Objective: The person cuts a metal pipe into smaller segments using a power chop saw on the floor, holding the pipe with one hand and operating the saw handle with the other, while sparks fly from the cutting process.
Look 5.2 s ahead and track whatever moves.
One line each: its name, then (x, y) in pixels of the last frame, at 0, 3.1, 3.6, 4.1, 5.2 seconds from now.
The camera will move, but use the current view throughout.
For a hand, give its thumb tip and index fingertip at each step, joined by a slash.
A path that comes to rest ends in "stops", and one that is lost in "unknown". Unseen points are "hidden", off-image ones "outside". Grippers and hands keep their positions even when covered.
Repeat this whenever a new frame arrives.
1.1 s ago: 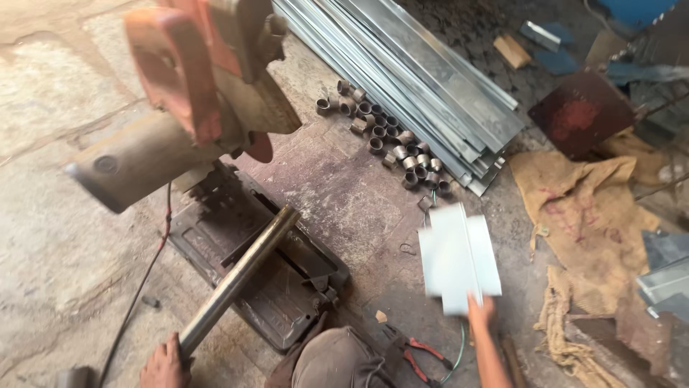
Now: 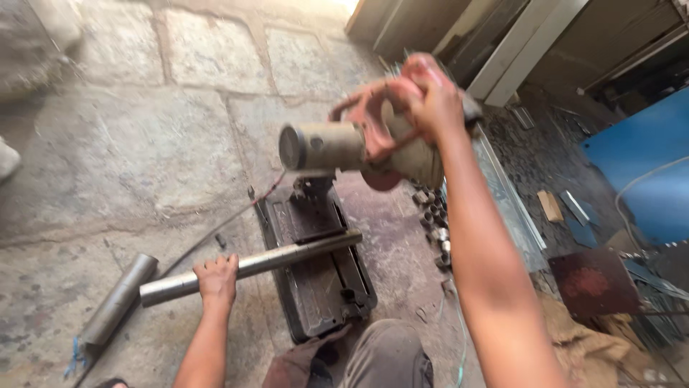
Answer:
red-handled chop saw: (361, 162) (436, 207) (436, 202) (427, 205) (340, 250)
right hand: (405, 95)/(411, 81) (442, 214)/(432, 212) (440, 211)/(431, 210) (428, 224)/(420, 223) (373, 285)/(380, 281)

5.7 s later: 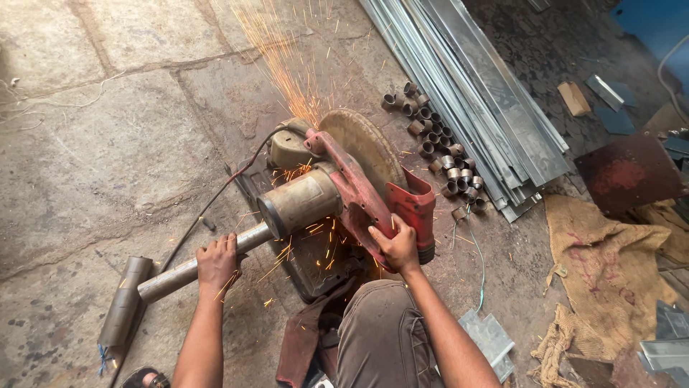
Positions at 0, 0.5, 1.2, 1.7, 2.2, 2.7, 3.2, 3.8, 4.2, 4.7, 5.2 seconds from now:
long steel pipe: (256, 236) (258, 236) (259, 237) (258, 238) (256, 239) (252, 238) (247, 241) (292, 229) (263, 234) stops
red-handled chop saw: (342, 196) (342, 197) (343, 201) (342, 202) (342, 201) (344, 199) (334, 158) (333, 147) (329, 147) stops
left hand: (241, 254)/(231, 232) (242, 257)/(232, 234) (227, 249)/(234, 233) (229, 249)/(235, 236) (236, 262)/(234, 246) (236, 264)/(240, 255) (237, 260)/(236, 243) (282, 238)/(285, 225) (249, 238)/(253, 233) (249, 241)/(250, 230) (222, 259)/(223, 250)
right hand: (371, 228)/(379, 221) (371, 235)/(379, 228) (374, 241)/(379, 239) (373, 244)/(377, 241) (373, 245)/(377, 242) (375, 243)/(380, 235) (371, 148)/(373, 139) (363, 124)/(365, 122) (362, 127)/(364, 125) stops

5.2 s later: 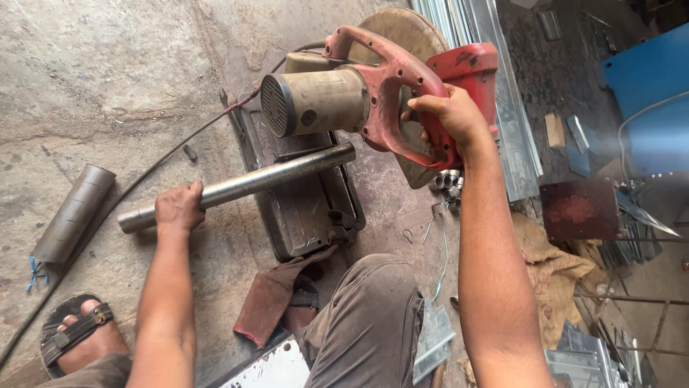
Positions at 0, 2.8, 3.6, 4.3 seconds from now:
long steel pipe: (240, 188) (261, 150) (268, 181) (265, 183)
red-handled chop saw: (366, 113) (385, 157) (370, 164) (367, 169)
left hand: (191, 198)/(194, 188) (226, 156)/(228, 157) (220, 192)/(222, 187) (218, 189)/(221, 189)
right hand: (416, 102)/(414, 99) (414, 176)/(420, 163) (403, 213)/(403, 205) (396, 219)/(398, 213)

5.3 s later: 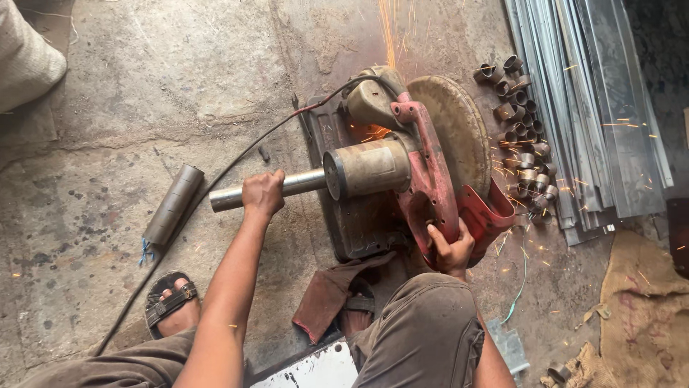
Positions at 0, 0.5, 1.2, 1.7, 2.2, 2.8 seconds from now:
long steel pipe: (314, 180) (314, 182) (309, 183) (306, 186) (300, 185) (332, 187)
red-handled chop saw: (409, 167) (410, 169) (406, 170) (406, 175) (407, 152) (406, 127)
left hand: (271, 183)/(275, 185) (272, 186)/(276, 186) (274, 208)/(272, 198) (276, 206)/(275, 206) (273, 209)/(270, 193) (305, 191)/(308, 187)
right hand: (432, 226)/(436, 222) (431, 227)/(436, 225) (429, 230)/(433, 225) (429, 233)/(433, 227) (446, 188)/(451, 178) (453, 124)/(454, 119)

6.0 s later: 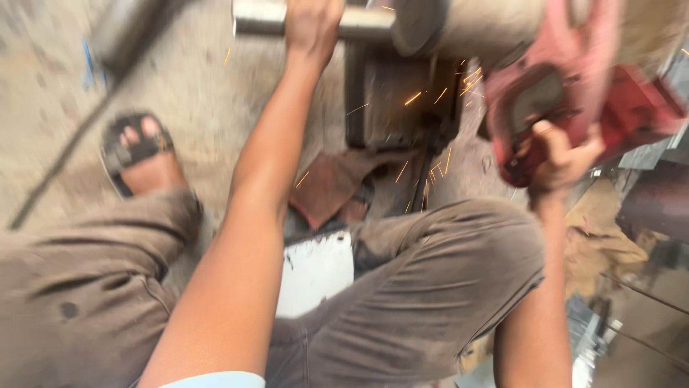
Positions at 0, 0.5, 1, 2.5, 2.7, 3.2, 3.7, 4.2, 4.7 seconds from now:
long steel pipe: (361, 24) (337, 54) (339, 59) (335, 62) (335, 62) (334, 60) (328, 64) (325, 66) (319, 71)
red-handled chop saw: (522, 59) (498, 50) (493, 64) (474, 79) (473, 78) (471, 76) (469, 81) (472, 80) (534, 16)
left hand: (319, 13)/(321, 15) (297, 46)/(303, 39) (298, 46)/(306, 43) (300, 45)/(306, 45) (300, 46)/(305, 47) (295, 73)/(303, 56) (292, 83)/(294, 76) (290, 80)/(293, 64) (294, 66)/(299, 63)
right hand: (547, 123)/(560, 106) (512, 138)/(517, 129) (504, 150)/(507, 144) (474, 165)/(482, 155) (474, 165)/(481, 157) (471, 165)/(478, 157) (471, 166)/(477, 157) (480, 158)/(483, 147) (618, 44)/(611, 30)

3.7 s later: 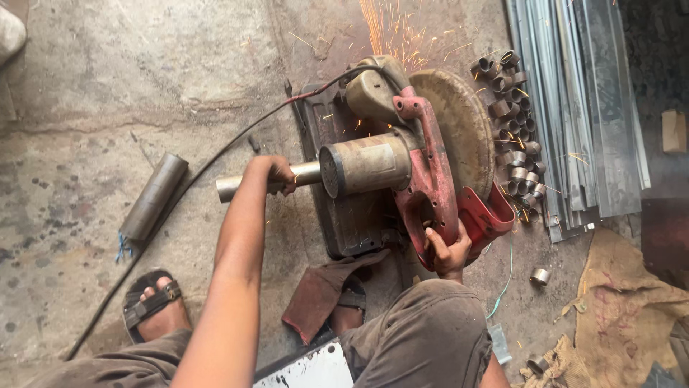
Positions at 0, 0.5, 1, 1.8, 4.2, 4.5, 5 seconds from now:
long steel pipe: (310, 174) (307, 177) (304, 180) (319, 166) hidden hidden (328, 150)
red-handled chop saw: (409, 167) (409, 167) (418, 129) (417, 124) (483, 140) (456, 142) (427, 135)
left hand: (285, 194)/(287, 188) (282, 193)/(283, 180) (285, 181)/(288, 178) (300, 163)/(300, 161) unknown
right hand: (431, 230)/(435, 222) (434, 223)/(435, 213) (474, 136)/(472, 125) (472, 137)/(474, 127) (534, 136)/(526, 132) (491, 160)/(502, 142) (457, 189)/(460, 179)

